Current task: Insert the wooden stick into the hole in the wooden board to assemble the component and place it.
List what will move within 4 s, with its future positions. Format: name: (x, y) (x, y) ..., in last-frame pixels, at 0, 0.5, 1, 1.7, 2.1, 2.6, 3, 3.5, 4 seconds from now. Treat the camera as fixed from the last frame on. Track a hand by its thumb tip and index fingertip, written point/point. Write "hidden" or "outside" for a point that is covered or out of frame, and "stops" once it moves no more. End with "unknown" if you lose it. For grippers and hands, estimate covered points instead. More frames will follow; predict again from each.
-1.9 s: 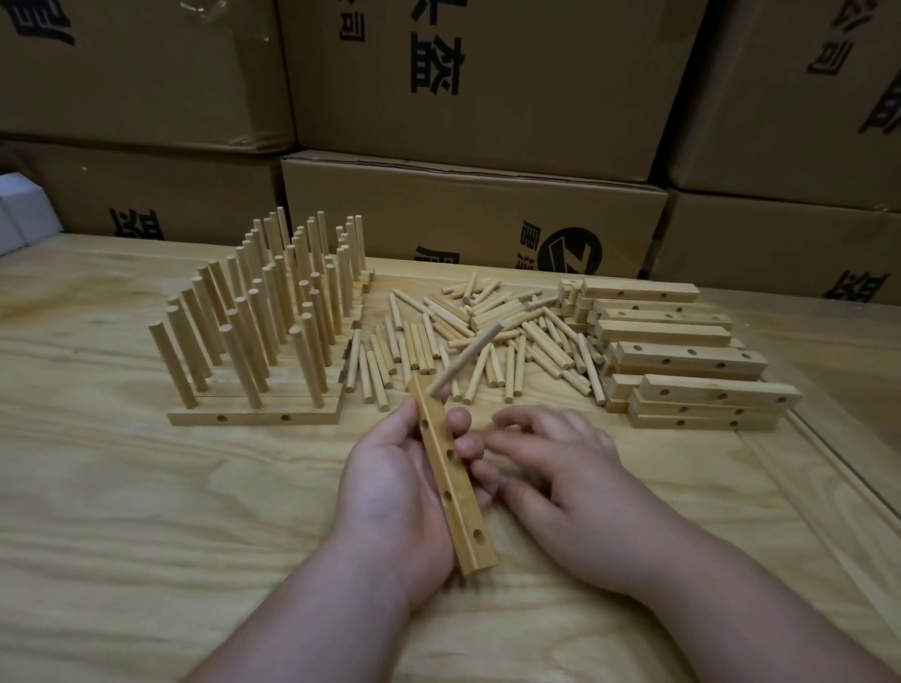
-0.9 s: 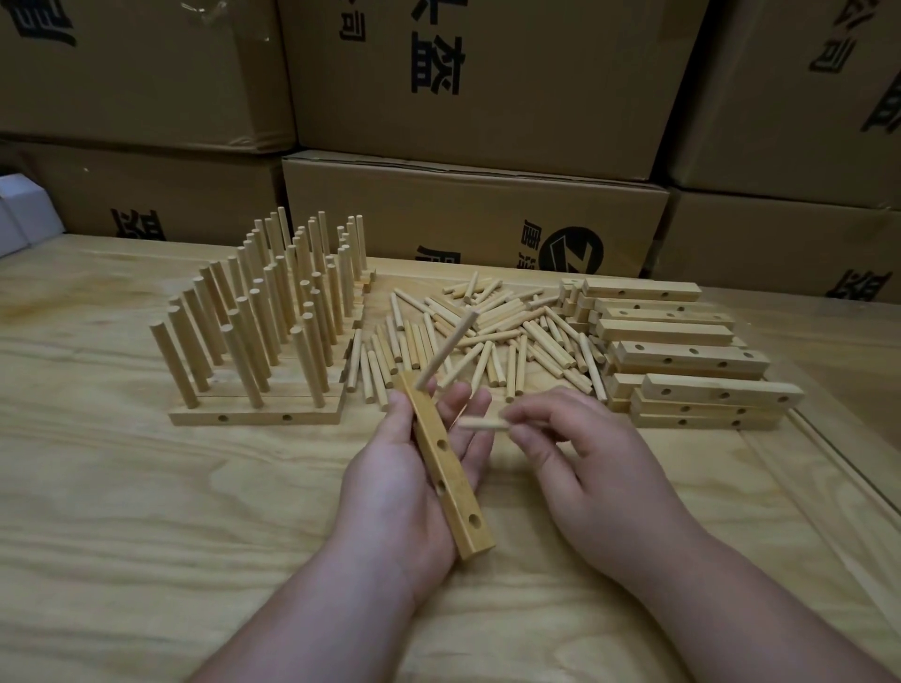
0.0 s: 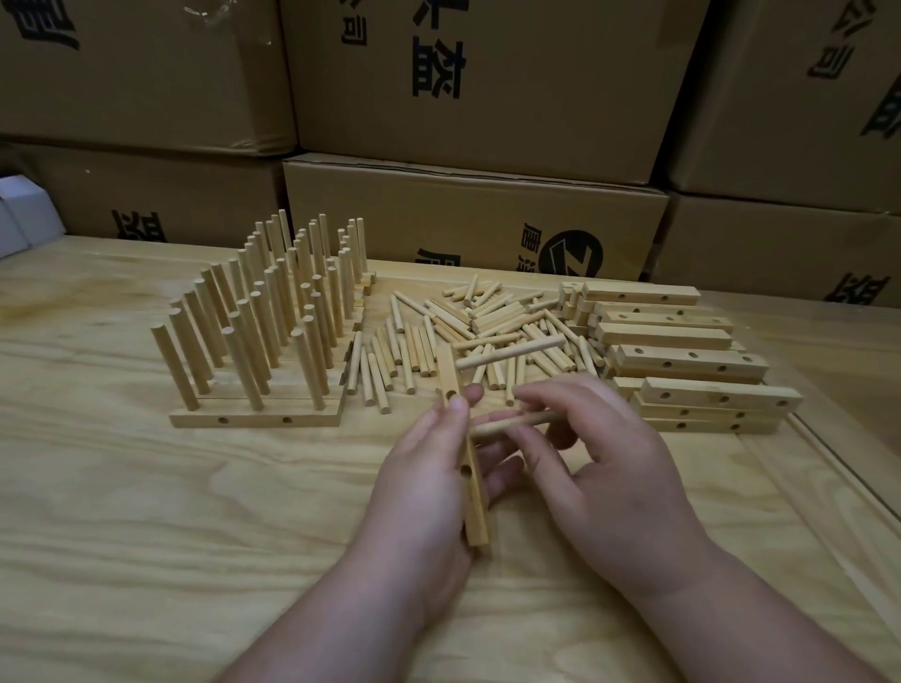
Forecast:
wooden board with holes: (465, 451) (435, 448) (435, 446) (435, 442) (436, 441) (443, 446) stops
wooden dowel: (512, 423) (452, 383) (446, 377) (449, 377) (464, 382) (471, 387) (502, 400) (488, 392) (501, 400)
wooden dowel: hidden hidden hidden (551, 510) (589, 480) (561, 529) (539, 481) (543, 486) (534, 484)
left hand: (450, 394)/(486, 388) (406, 398)/(456, 386) (405, 401)/(454, 390) (404, 401)/(452, 387) (409, 393)/(455, 378) (420, 397)/(468, 387) (436, 392)/(482, 387) (426, 390)/(467, 383) (430, 392)/(474, 382)
right hand: (516, 425)/(515, 387) (498, 434)/(500, 367) (507, 448)/(487, 412) (516, 519)/(508, 467) (559, 486)/(577, 448) (582, 479)/(583, 460) (574, 447)/(587, 433) (577, 481)/(586, 480) (543, 476)/(530, 479)

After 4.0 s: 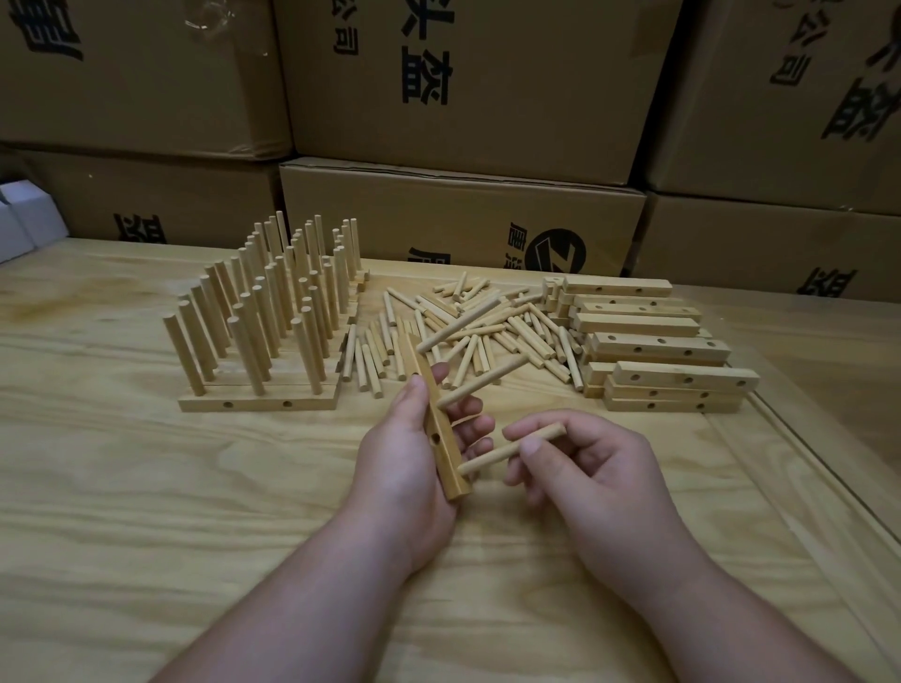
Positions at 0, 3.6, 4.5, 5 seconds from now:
wooden board with holes: (436, 421) hidden (243, 414) (243, 414)
wooden dowel: (483, 380) hidden (232, 371) (232, 371)
wooden dowel: (510, 449) hidden (299, 369) (299, 369)

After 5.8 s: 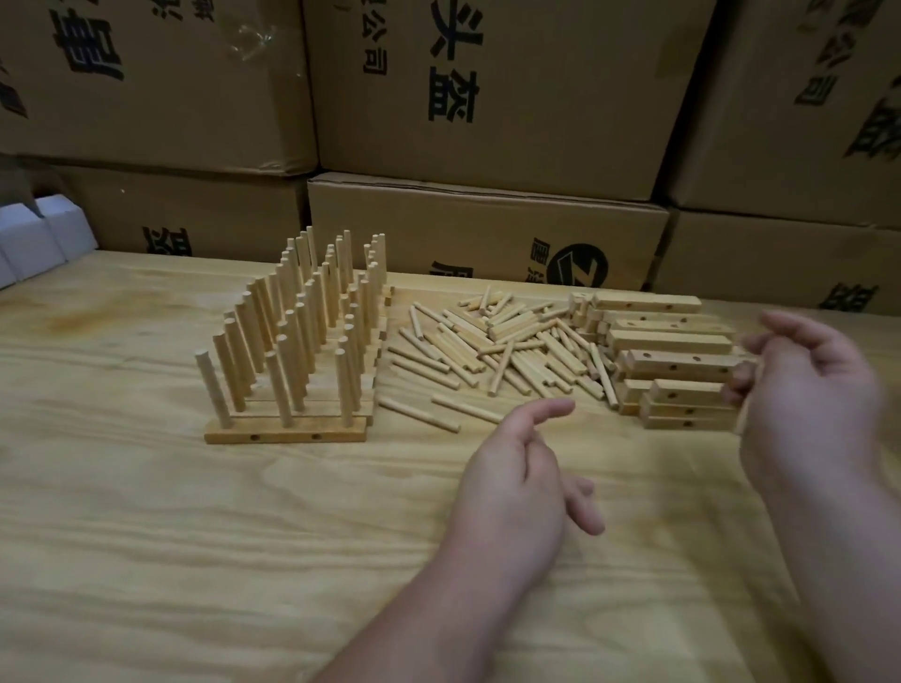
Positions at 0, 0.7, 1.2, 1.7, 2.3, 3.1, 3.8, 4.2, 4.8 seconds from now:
wooden board with holes: (700, 393) (687, 393) (686, 380) (519, 416) (467, 467) (478, 485) (477, 488) (476, 492) (474, 496)
wooden dowel: (746, 401) (744, 369) (715, 381) (591, 384) (560, 391) (551, 398) (552, 402) (526, 408) (526, 412)
left hand: (530, 426)/(577, 410) (507, 444)/(499, 400) (546, 461)/(528, 397) (509, 385)/(533, 370) (463, 401)/(466, 371) (477, 386)/(518, 406) (473, 392)/(517, 427) (484, 384)/(518, 400) (483, 389)/(516, 405)
right hand: (775, 343)/(769, 313) (705, 351)/(689, 348) (686, 383)/(683, 366) (537, 368)/(523, 380) (590, 348)/(550, 378) (555, 367)/(527, 389) (548, 378)/(518, 384) (537, 386)/(521, 421) (540, 377)/(536, 443)

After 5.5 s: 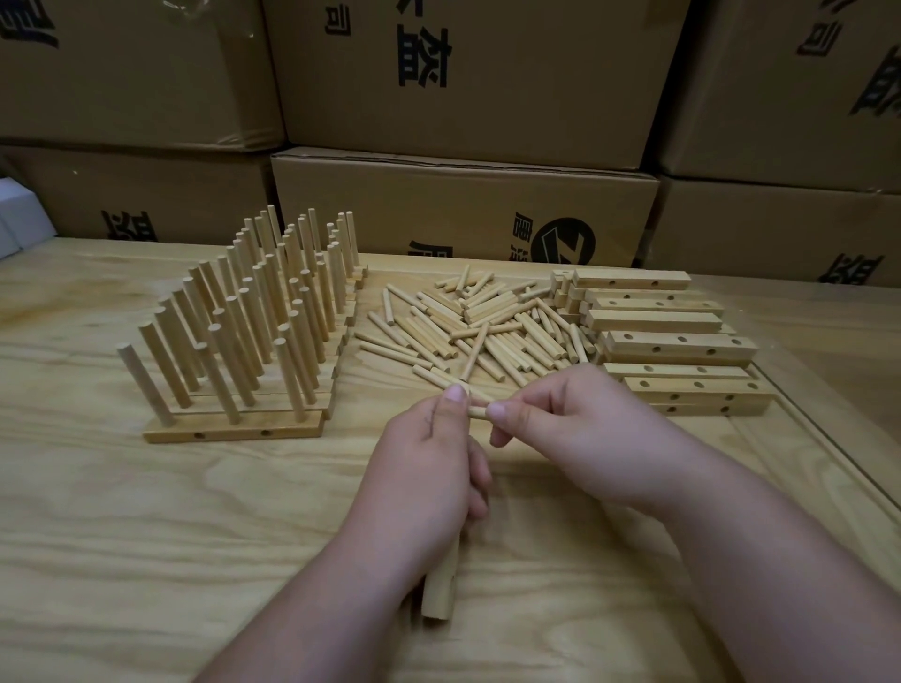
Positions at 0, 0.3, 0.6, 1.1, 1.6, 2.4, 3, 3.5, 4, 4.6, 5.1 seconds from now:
wooden board with holes: (450, 507) (454, 515) (450, 512) (445, 495) (419, 420) (413, 421) (406, 416) (407, 414) (420, 415) (429, 424) (421, 419)
wooden dowel: (483, 413) (492, 419) (485, 417) (479, 407) (442, 318) (426, 315) (441, 323) (449, 321) (475, 342) (482, 351) (473, 349)
wooden dowel: hidden hidden hidden hidden (461, 395) (477, 402) (460, 391) (461, 394) (465, 403) (473, 415) (469, 415)
left hand: (455, 382)/(491, 429) (465, 389)/(491, 456) (456, 387)/(487, 447) (437, 376)/(486, 411) (392, 368)/(439, 377) (394, 368)/(433, 373) (387, 360)/(420, 374) (391, 357)/(424, 369) (419, 360)/(434, 375) (420, 370)/(446, 387) (408, 372)/(434, 390)
right hand: (486, 401)/(488, 433) (495, 408)/(500, 446) (485, 402)/(489, 442) (487, 397)/(486, 434) (531, 359)/(509, 366) (505, 406)/(508, 401) (493, 397)/(492, 397) (489, 402)/(483, 394) (484, 403)/(473, 401) (490, 413)/(478, 412) (480, 412)/(474, 409)

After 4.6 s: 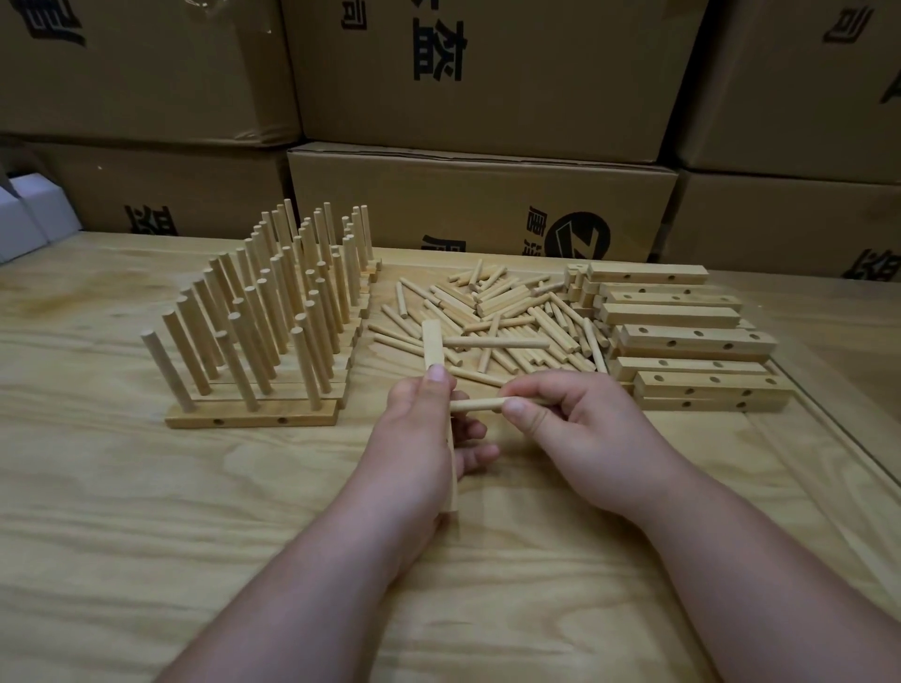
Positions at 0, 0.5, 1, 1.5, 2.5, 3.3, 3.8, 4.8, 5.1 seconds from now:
wooden board with holes: (442, 414) (434, 409) (450, 378) (416, 374) (404, 370) (408, 370) (405, 366) (487, 431) (486, 431)
wooden dowel: (496, 342) (486, 340) (512, 311) (443, 285) (441, 295) (449, 299) (450, 294) (546, 372) (543, 372)
wooden dowel: (486, 404) (482, 404) (497, 369) (454, 335) (460, 343) (465, 347) (466, 350) (485, 387) (487, 383)
wooden dowel: (479, 377) (479, 377) (479, 377) (499, 401) (468, 408) (464, 409) (458, 419) hidden hidden
left hand: (433, 361)/(459, 377) (421, 363)/(447, 381) (423, 357)/(459, 380) (396, 361)/(434, 370) (387, 357)/(420, 359) (390, 356)/(424, 356) (388, 352)/(427, 357) (425, 349)/(456, 348) (399, 342)/(438, 366)
right hand: (503, 404)/(490, 403) (493, 402)/(486, 399) (534, 351)/(516, 340) (513, 406)/(527, 409) (506, 386)/(484, 386) (495, 391)/(479, 389) (479, 409)/(470, 416) (531, 375)/(542, 400) (535, 373)/(544, 403)

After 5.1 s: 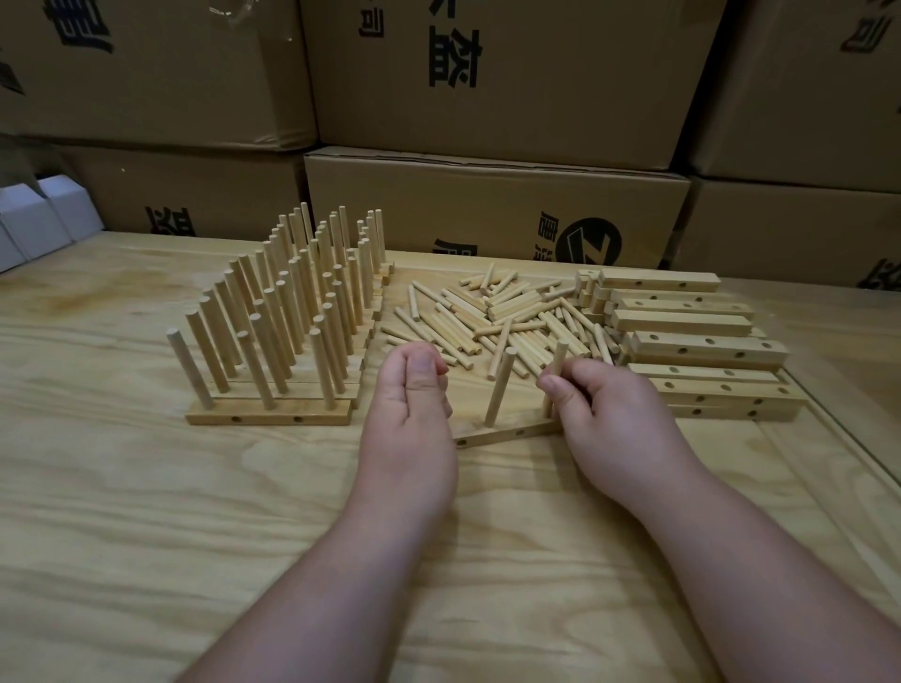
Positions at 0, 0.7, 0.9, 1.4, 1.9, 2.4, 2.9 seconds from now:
wooden board with holes: (497, 434) (473, 454) (468, 454) (459, 453) (313, 444) (278, 437) (266, 436)
wooden dowel: (555, 377) (520, 400) (520, 400) (504, 399) (386, 403) (343, 389) (332, 388)
wooden dowel: (500, 387) hidden hidden hidden (316, 397) (272, 388) (260, 387)
wooden dowel: hidden (383, 388) (382, 383) (366, 398) (250, 393) (205, 387) (192, 386)
left hand: (414, 345)/(452, 370) (448, 345)/(404, 384) (443, 344)/(402, 375) (425, 399)/(336, 362) (472, 594)/(484, 510) (163, 448)/(104, 400) (206, 443)/(171, 377)
right hand: (546, 378)/(554, 408) (507, 406)/(518, 431) (507, 407)/(514, 431) (487, 412)/(488, 431) (356, 446)/(368, 443) (349, 441)/(346, 421) (347, 433)/(336, 422)

